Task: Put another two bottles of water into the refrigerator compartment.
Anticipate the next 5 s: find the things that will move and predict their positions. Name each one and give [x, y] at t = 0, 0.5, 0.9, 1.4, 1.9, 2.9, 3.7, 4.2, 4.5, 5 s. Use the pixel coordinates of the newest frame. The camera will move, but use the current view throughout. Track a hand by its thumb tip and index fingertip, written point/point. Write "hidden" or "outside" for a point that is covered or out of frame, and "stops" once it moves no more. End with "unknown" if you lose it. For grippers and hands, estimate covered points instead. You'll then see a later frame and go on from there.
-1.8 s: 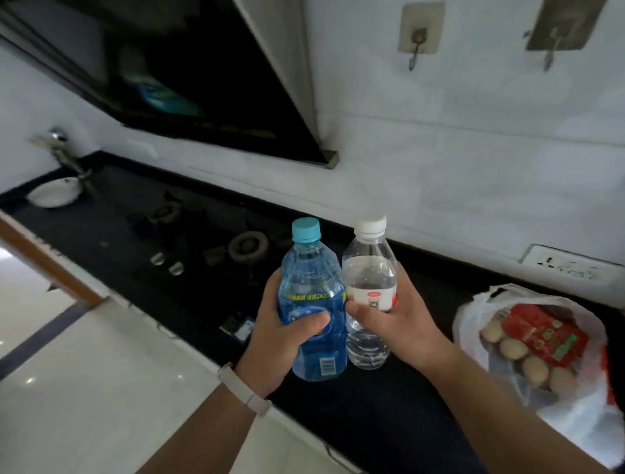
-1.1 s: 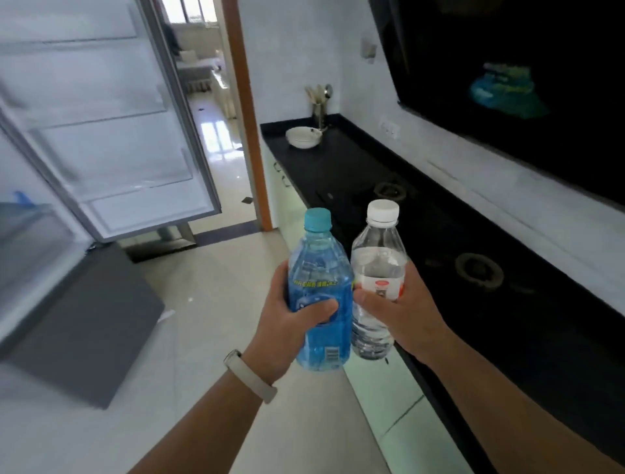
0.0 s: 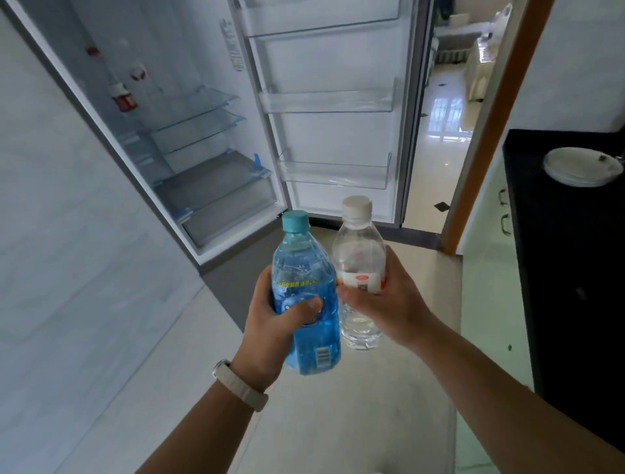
blue bottle with teal cap: [306, 295] [242, 254] [203, 200] [161, 173] [160, 143] [126, 78] [119, 86] [118, 91] stops
clear water bottle with white cap: [359, 276] [293, 235] [249, 183] [216, 157] [205, 122] [160, 72] [153, 85] stops
left hand: [318, 301]/[301, 268] [248, 249]/[235, 237] [204, 196]/[200, 188] [160, 166]/[156, 162] [162, 135]/[154, 134] [135, 72]/[114, 66] [136, 80]/[110, 74] [135, 77]/[104, 89] [137, 81]/[101, 91] [141, 91]/[101, 91]
right hand: [337, 290]/[350, 255] [274, 242]/[283, 223] [226, 186]/[237, 173] [194, 158]/[202, 146] [187, 121]/[192, 110] [145, 66]/[151, 57] [140, 80]/[147, 70] [136, 81]/[145, 73] [139, 83]/[146, 73] [145, 95]/[154, 88]

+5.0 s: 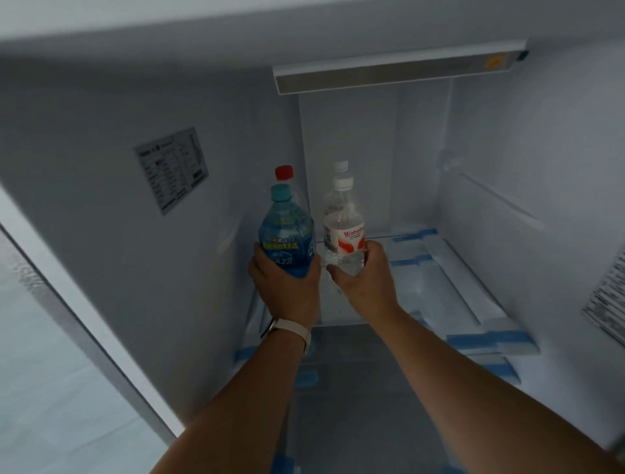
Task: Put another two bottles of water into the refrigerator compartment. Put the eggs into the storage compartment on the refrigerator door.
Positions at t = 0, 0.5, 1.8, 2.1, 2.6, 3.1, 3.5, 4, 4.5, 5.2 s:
left hand: [323, 257]/[259, 241] [317, 283]/[288, 260] outside unknown
right hand: [325, 267]/[350, 249] [329, 275]/[361, 257] outside outside unknown

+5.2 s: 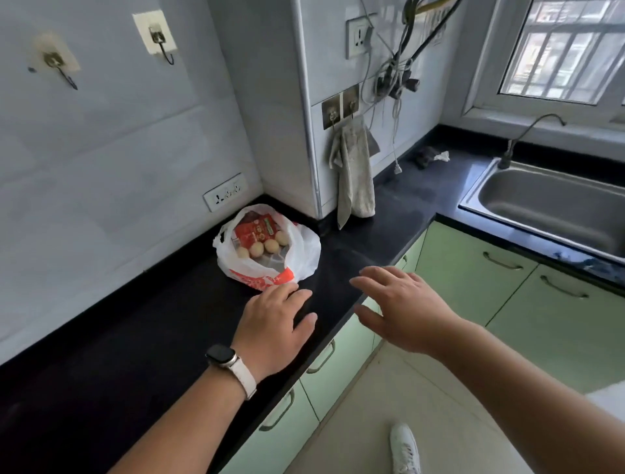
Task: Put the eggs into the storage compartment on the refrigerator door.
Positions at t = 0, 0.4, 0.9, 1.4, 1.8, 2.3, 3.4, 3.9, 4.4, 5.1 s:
brown egg: [271, 246] [271, 246] [271, 246] [271, 246] [271, 246] [273, 245] [263, 244] [257, 234] [270, 226] [276, 260]
brown egg: [282, 237] [282, 237] [282, 237] [282, 237] [281, 237] [280, 236] [287, 231] [292, 216] [302, 202] [302, 217]
left hand: [313, 313]/[307, 296] [336, 252]/[322, 246] [300, 236]/[288, 235] [275, 232]/[269, 229] [270, 240]/[267, 238] [276, 240]/[273, 238] [271, 235]/[267, 230] [267, 221]/[260, 215] [283, 210]/[277, 206] [289, 232]/[279, 229]
right hand: [352, 304]/[347, 275] [367, 236]/[357, 223] [332, 220]/[322, 211] [289, 220]/[283, 212] [270, 231]/[264, 225] [276, 242]/[273, 236] [283, 240]/[281, 232] [284, 223]/[284, 219] [293, 209]/[291, 208] [294, 229]/[289, 227]

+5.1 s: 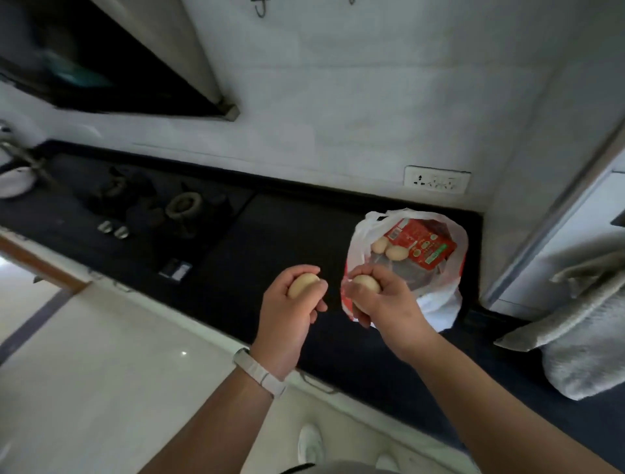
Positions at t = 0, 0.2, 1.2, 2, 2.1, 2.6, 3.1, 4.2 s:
brown egg: [304, 286] [234, 302] outside outside outside outside outside outside
brown egg: [365, 286] [301, 293] outside outside outside outside outside outside
left hand: [326, 283]/[323, 270] [256, 294]/[250, 283] outside outside outside outside outside outside
right hand: [344, 284]/[347, 278] [281, 294]/[284, 287] outside outside outside outside outside outside

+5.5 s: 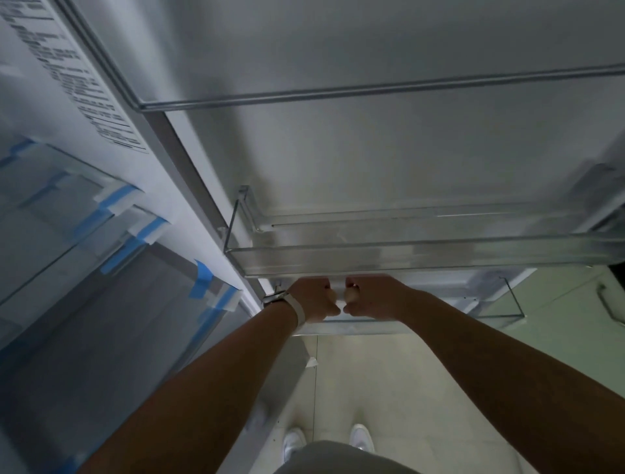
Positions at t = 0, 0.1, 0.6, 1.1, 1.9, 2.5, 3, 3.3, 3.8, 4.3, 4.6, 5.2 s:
brown egg: [350, 294] [350, 296] [350, 301] [358, 297] [371, 290] [371, 290] [371, 290] hidden hidden hidden hidden hidden
left hand: [337, 307]/[329, 295] [339, 306]/[330, 296] [333, 314]/[326, 306] [336, 300]/[330, 275] [336, 347]/[341, 318] [396, 444]/[415, 406] outside unknown
right hand: [345, 307]/[350, 293] [345, 311]/[350, 296] [346, 313]/[352, 299] [360, 297]/[368, 291] [373, 358]/[385, 333] outside/[475, 456] outside unknown

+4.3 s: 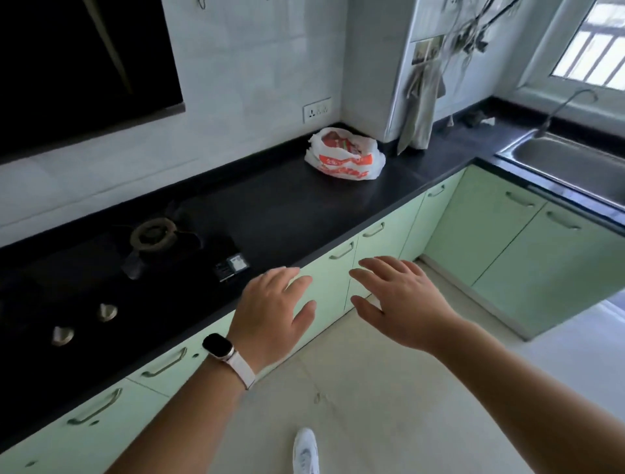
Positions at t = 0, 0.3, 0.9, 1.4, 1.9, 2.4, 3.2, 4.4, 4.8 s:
left hand: [309, 301]/[303, 284] [311, 250]/[309, 239] [355, 203]/[352, 198] [401, 157]/[393, 155] [399, 145]/[392, 143] [370, 132]/[363, 133] [343, 136]/[340, 137] [332, 158]/[324, 160] [335, 155]/[329, 153]
right hand: [354, 297]/[354, 273] [355, 252]/[360, 237] [390, 204]/[392, 196] [440, 153]/[434, 153] [439, 148]/[435, 149] [403, 125]/[402, 127] [358, 129]/[353, 130] [340, 161]/[332, 158] [345, 155]/[343, 152]

